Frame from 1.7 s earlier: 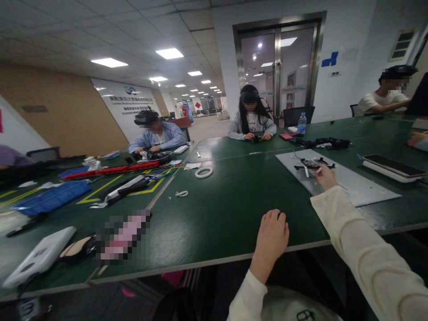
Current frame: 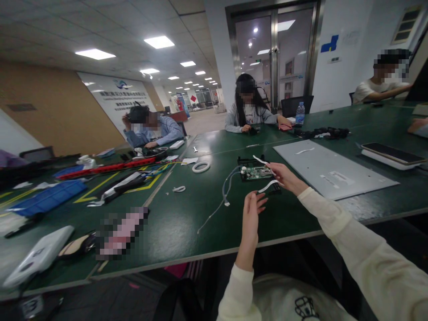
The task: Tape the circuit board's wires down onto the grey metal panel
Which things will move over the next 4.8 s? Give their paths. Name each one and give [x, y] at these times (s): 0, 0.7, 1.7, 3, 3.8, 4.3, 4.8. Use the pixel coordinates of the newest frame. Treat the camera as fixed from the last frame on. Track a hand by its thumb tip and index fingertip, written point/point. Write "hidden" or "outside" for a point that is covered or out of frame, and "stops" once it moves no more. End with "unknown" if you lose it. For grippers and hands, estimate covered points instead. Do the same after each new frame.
circuit board with wires: [257, 173] [251, 193] [250, 196] [251, 196] [249, 193] stops
white tape strip: [305, 151] [305, 151] [305, 151] [305, 151] [305, 151] [291, 155] [278, 159]
left hand: [253, 194]/[258, 193] [248, 209]/[252, 206] [252, 209]/[251, 207] [244, 205]/[246, 197] [243, 203]/[244, 197] [241, 204]/[244, 196] [240, 200]/[242, 191]
right hand: [266, 166]/[270, 170] [256, 185]/[260, 188] [261, 188]/[260, 178] [260, 184]/[258, 184] [272, 168]/[271, 165] unknown

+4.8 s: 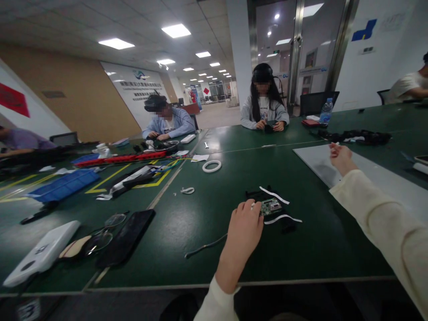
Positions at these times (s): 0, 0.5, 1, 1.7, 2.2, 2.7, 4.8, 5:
white tape strip: [308, 167] [292, 170] [300, 179] [301, 185] [302, 190] [296, 190] [313, 236] [313, 236]
smartphone: [127, 237] [127, 237] [128, 241] [127, 243] [126, 246] [126, 248] [257, 270] [259, 266]
left hand: [260, 216]/[263, 205] [180, 221]/[171, 208] [132, 250]/[108, 239] [128, 255]/[97, 247] [131, 257]/[90, 258] [131, 261]/[94, 261] unknown

